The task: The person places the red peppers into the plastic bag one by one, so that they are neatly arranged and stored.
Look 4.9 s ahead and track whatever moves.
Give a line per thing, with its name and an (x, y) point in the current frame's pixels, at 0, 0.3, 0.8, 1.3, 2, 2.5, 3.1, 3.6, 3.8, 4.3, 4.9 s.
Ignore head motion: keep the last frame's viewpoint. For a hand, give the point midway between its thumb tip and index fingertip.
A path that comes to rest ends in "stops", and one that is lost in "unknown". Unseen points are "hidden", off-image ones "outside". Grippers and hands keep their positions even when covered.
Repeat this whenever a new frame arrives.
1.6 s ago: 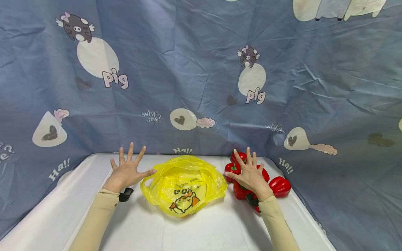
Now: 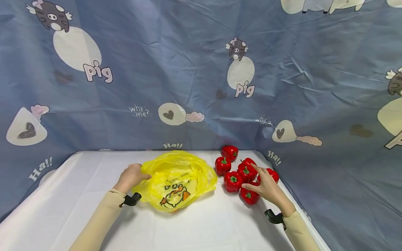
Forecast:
red bell pepper: (249, 195) (249, 195) (250, 191) (252, 190) (253, 190) (255, 190) (254, 188) (246, 186) (237, 184) (207, 179) (190, 169)
right hand: (242, 175) (245, 189) (246, 192) (248, 191) (250, 190) (253, 190) (252, 187) (244, 185) (235, 184) (206, 178) (190, 169)

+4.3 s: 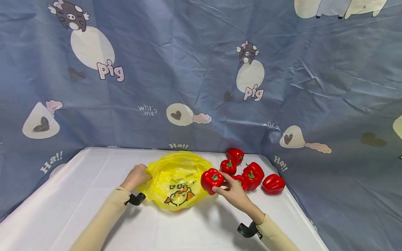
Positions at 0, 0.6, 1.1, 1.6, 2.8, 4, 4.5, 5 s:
red bell pepper: (212, 181) (196, 170) (183, 165) (174, 164) (168, 168) (167, 179) stops
right hand: (211, 180) (195, 170) (182, 164) (173, 163) (171, 166) (169, 173) (175, 175) (200, 181)

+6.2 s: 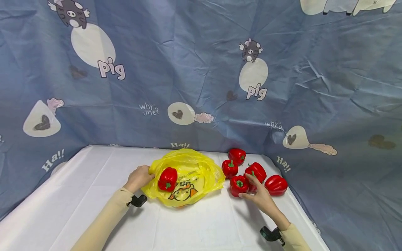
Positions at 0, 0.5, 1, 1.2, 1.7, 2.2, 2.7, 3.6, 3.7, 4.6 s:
red bell pepper: (239, 185) (238, 185) (238, 185) (239, 187) (237, 185) (220, 179) (194, 180) (175, 190) (175, 190) (167, 186)
right hand: (238, 184) (236, 183) (235, 184) (235, 185) (234, 183) (216, 178) (191, 179) (171, 190) (170, 190) (162, 184)

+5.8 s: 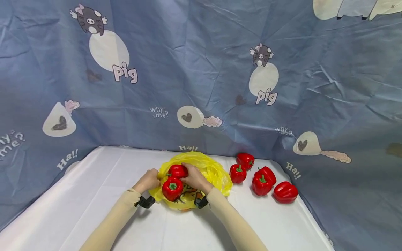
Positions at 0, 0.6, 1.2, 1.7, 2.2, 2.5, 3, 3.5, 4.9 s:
left hand: (154, 183) (156, 182) (155, 182) (156, 182) (156, 180) (157, 176) (157, 169) stops
right hand: (176, 171) (181, 172) (177, 174) (177, 175) (181, 175) (186, 174) (199, 186) (225, 194) (236, 172)

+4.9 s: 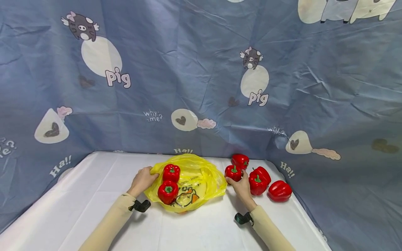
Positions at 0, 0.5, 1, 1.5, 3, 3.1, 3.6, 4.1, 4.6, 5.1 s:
red bell pepper: (234, 174) (234, 173) (234, 168) (219, 163) (186, 172) stops
right hand: (231, 173) (231, 174) (231, 169) (215, 163) (185, 174) (185, 175) (185, 174) (192, 174) (201, 179) (220, 183)

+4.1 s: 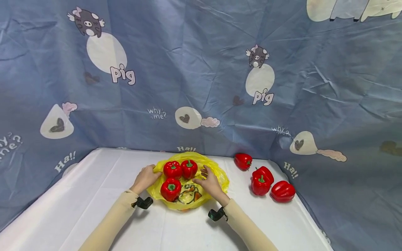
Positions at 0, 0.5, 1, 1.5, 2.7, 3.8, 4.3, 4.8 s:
red bell pepper: (261, 184) (261, 184) (261, 184) (261, 184) (260, 182) (249, 178) (223, 173) (209, 170)
right hand: (195, 172) (204, 178) (223, 182) (249, 180) (257, 184) (246, 180) (221, 173) (207, 171)

